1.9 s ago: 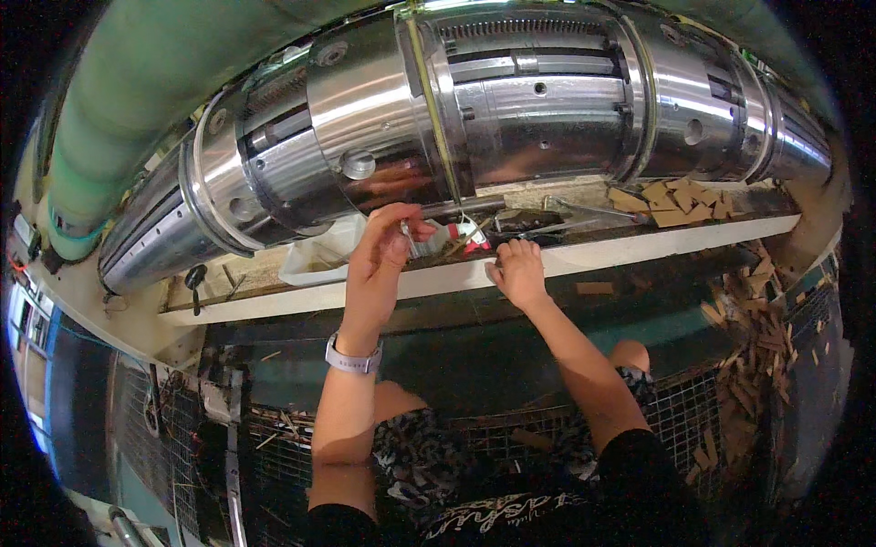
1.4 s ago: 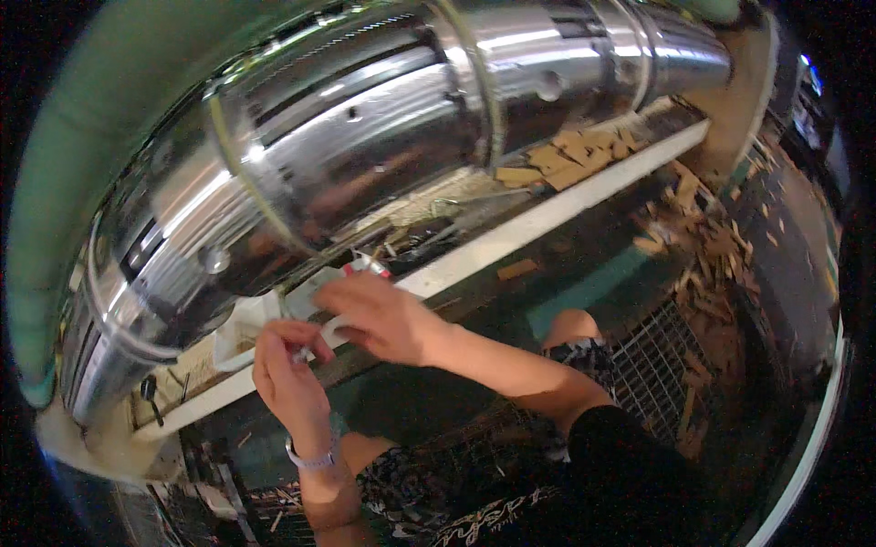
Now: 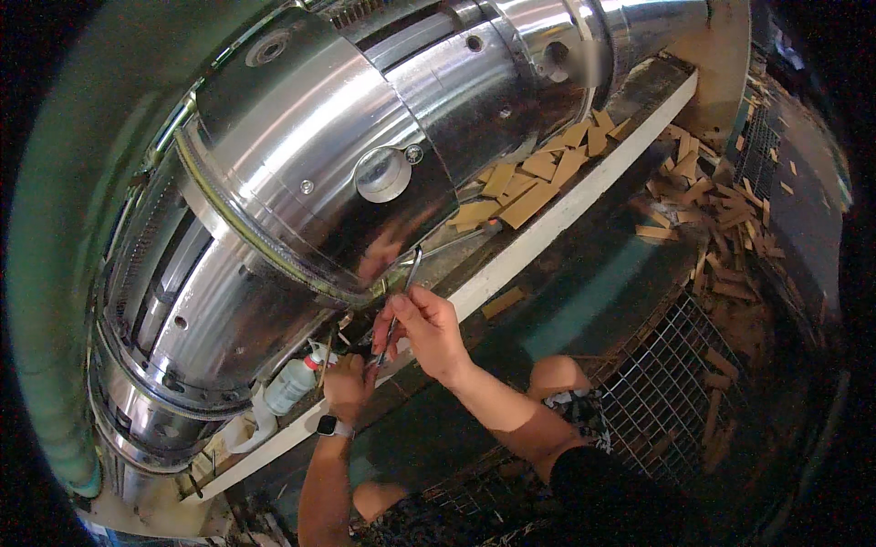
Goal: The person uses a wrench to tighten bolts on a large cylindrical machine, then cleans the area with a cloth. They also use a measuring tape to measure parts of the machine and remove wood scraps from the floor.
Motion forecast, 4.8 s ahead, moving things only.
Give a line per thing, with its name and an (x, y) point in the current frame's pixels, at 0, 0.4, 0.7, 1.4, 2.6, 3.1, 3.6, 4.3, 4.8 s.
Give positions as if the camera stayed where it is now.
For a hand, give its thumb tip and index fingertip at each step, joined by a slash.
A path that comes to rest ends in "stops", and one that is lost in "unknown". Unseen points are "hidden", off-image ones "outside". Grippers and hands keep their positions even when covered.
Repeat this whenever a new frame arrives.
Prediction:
silver L-shaped hex key: (398, 309) (390, 309) (405, 309) (398, 306) (542, 200) (479, 248) (467, 265) (447, 302) (433, 290)
left hand: (376, 365)/(360, 365) (371, 367)/(357, 346) (374, 369)/(363, 363) stops
right hand: (399, 296)/(389, 316) (392, 300)/(381, 317) (402, 304)/(392, 321) (410, 285)/(399, 335) (505, 202)/(501, 219) (439, 244)/(458, 246) (437, 268)/(418, 266) (452, 292)/(442, 294) (439, 270)/(428, 274)

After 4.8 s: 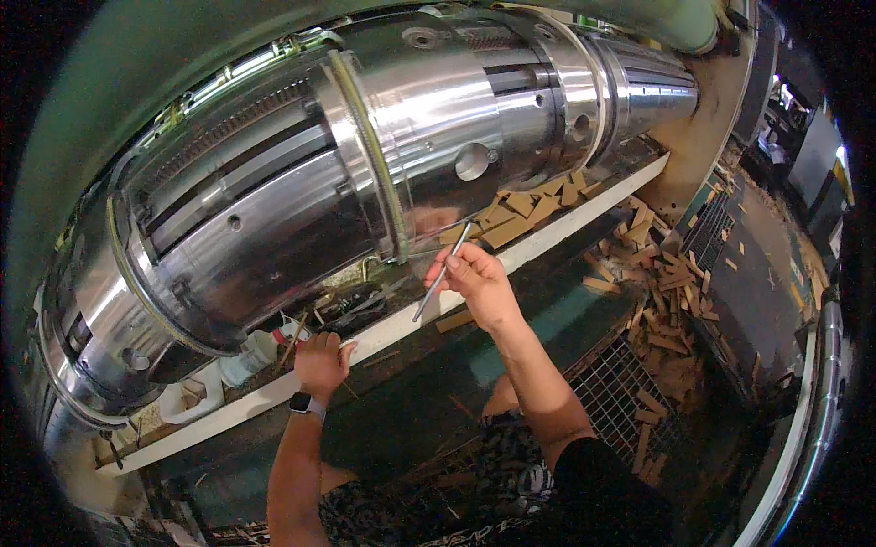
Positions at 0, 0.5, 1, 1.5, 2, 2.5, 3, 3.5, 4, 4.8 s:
silver L-shaped hex key: (442, 272) (446, 256) (462, 262) (452, 262) (418, 271) (450, 251) (492, 215) (539, 227) (497, 242) (493, 228)
left hand: (350, 344)/(335, 346) (356, 342)/(340, 343) (360, 344)/(347, 342) (345, 339)/(330, 340) (337, 341)/(316, 348) (334, 343)/(310, 339) (349, 337)/(336, 339) (364, 332)/(348, 328) (527, 271)/(515, 238) (518, 215)/(504, 213)
right hand: (452, 255)/(440, 258) (462, 237)/(452, 239) (472, 234)/(462, 244) (453, 243)/(447, 257) (429, 270)/(433, 307) (454, 248)/(478, 276) (489, 241)/(491, 236) (522, 233)/(515, 227) (483, 248)/(477, 221) (467, 253)/(463, 227)

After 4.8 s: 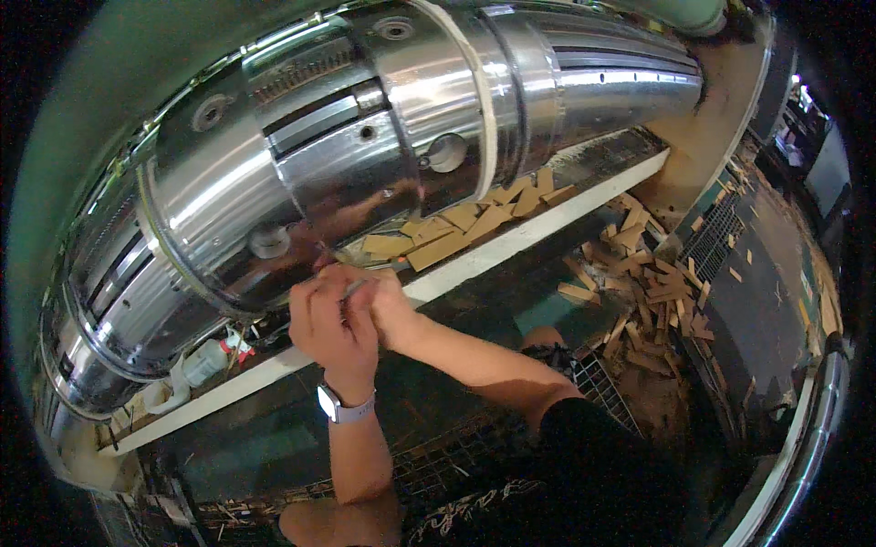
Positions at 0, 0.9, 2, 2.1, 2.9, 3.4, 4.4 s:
silver L-shaped hex key: (349, 289) (300, 289) (321, 304) (311, 309) (328, 311) (325, 263) (329, 307)
left hand: (364, 279)/(344, 281) (302, 273)/(294, 294) (302, 314)/(325, 349) (301, 321)/(324, 351) (342, 347)/(358, 301) (329, 266)/(321, 273) (326, 308)/(327, 283)
right hand: (334, 308)/(329, 283) (312, 306)/(314, 283) (326, 311)/(331, 294) (321, 314)/(325, 296) (331, 299)/(327, 281) (324, 301)/(320, 281) (334, 306)/(325, 279)

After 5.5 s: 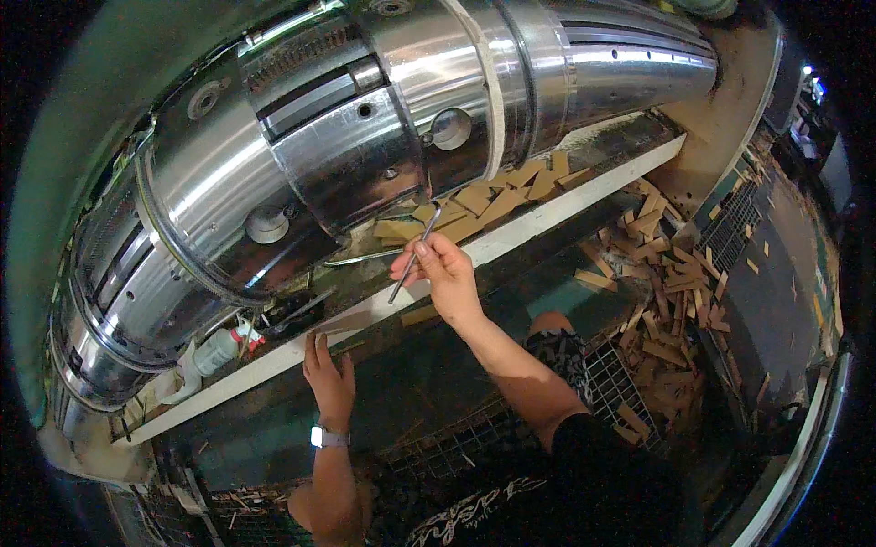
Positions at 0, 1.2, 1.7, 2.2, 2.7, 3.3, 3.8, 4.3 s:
silver L-shaped hex key: (415, 254) (408, 252) (459, 219) (459, 225) (493, 234) (431, 204) (463, 234) (460, 241)
left hand: (344, 356)/(323, 336) (353, 308)/(343, 297) (345, 318)/(336, 314) (364, 305)/(350, 306) (396, 292)/(387, 284) (447, 205)/(445, 203) (476, 232)/(473, 215) (412, 273)/(400, 259)
right hand: (422, 245)/(409, 249) (416, 243)/(410, 284) (459, 230)/(457, 237) (469, 235)/(478, 223) (474, 229)/(485, 226) (440, 230)/(444, 217) (445, 236)/(444, 214) (462, 256)/(458, 258)

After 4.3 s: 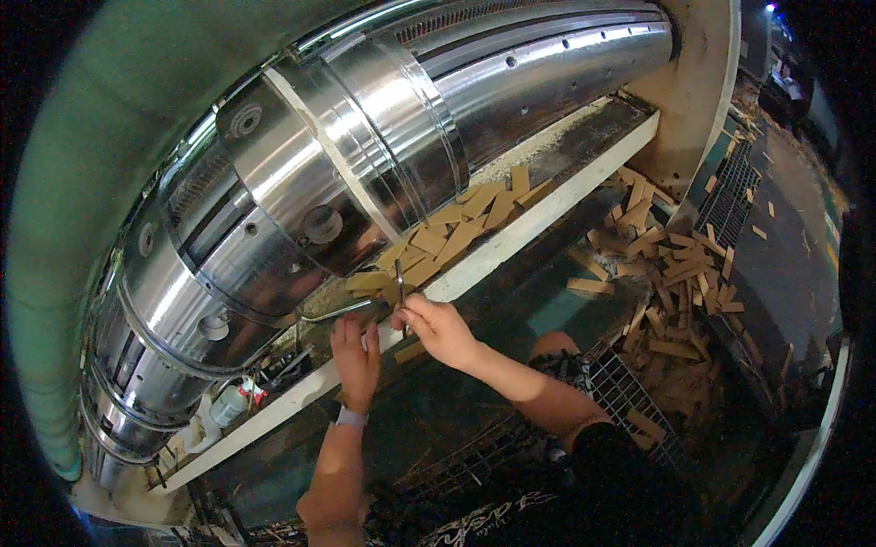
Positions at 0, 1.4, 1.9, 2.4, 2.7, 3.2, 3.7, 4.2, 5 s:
silver L-shaped hex key: (401, 298) (355, 293) (428, 236) (461, 256) (429, 285) (409, 286) (417, 277) (475, 303) (424, 429)
left hand: (370, 329)/(358, 318) (364, 333)/(358, 318) (366, 334)/(360, 322) (383, 333)/(365, 317) (419, 341)/(413, 318) (408, 297)/(395, 294) (408, 294)/(405, 271) (500, 377)/(493, 359) (421, 434)/(418, 430)
right hand: (404, 313)/(403, 314) (364, 287)/(346, 325) (424, 250)/(439, 244) (434, 269)/(435, 259) (409, 281)/(405, 268) (387, 293)/(384, 278) (390, 283)/(385, 266) (397, 289)/(397, 280) (379, 269)/(384, 264)

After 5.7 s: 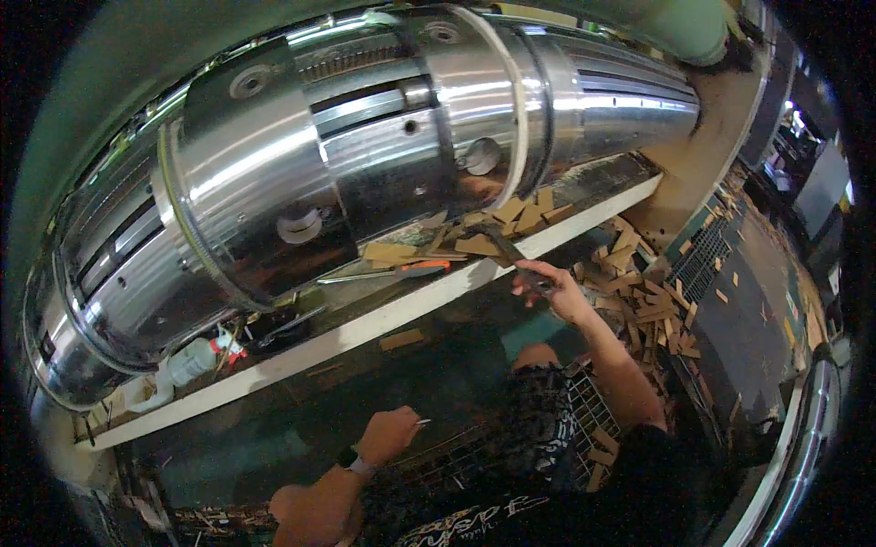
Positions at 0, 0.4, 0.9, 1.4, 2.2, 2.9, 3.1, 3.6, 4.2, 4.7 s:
silver L-shaped hex key: (419, 423) (422, 407) (420, 398) (409, 417) hidden hidden hidden hidden hidden hidden
large adjustable wrench: (517, 260) (504, 249) (693, 287) hidden hidden (774, 477) (764, 356) (714, 176) (745, 156) (723, 128)
left hand: (419, 427)/(411, 424) (421, 414)/(415, 409) (424, 400)/(415, 400) (408, 415)/(411, 410) (490, 427)/(486, 425) (598, 244)/(581, 249) (640, 227)/(629, 232) (624, 173)/(618, 177) (723, 189)/(720, 195) (739, 204)/(734, 212)
right hand: (531, 288)/(516, 265) (502, 274)/(506, 258) (676, 349)/(680, 343) unknown

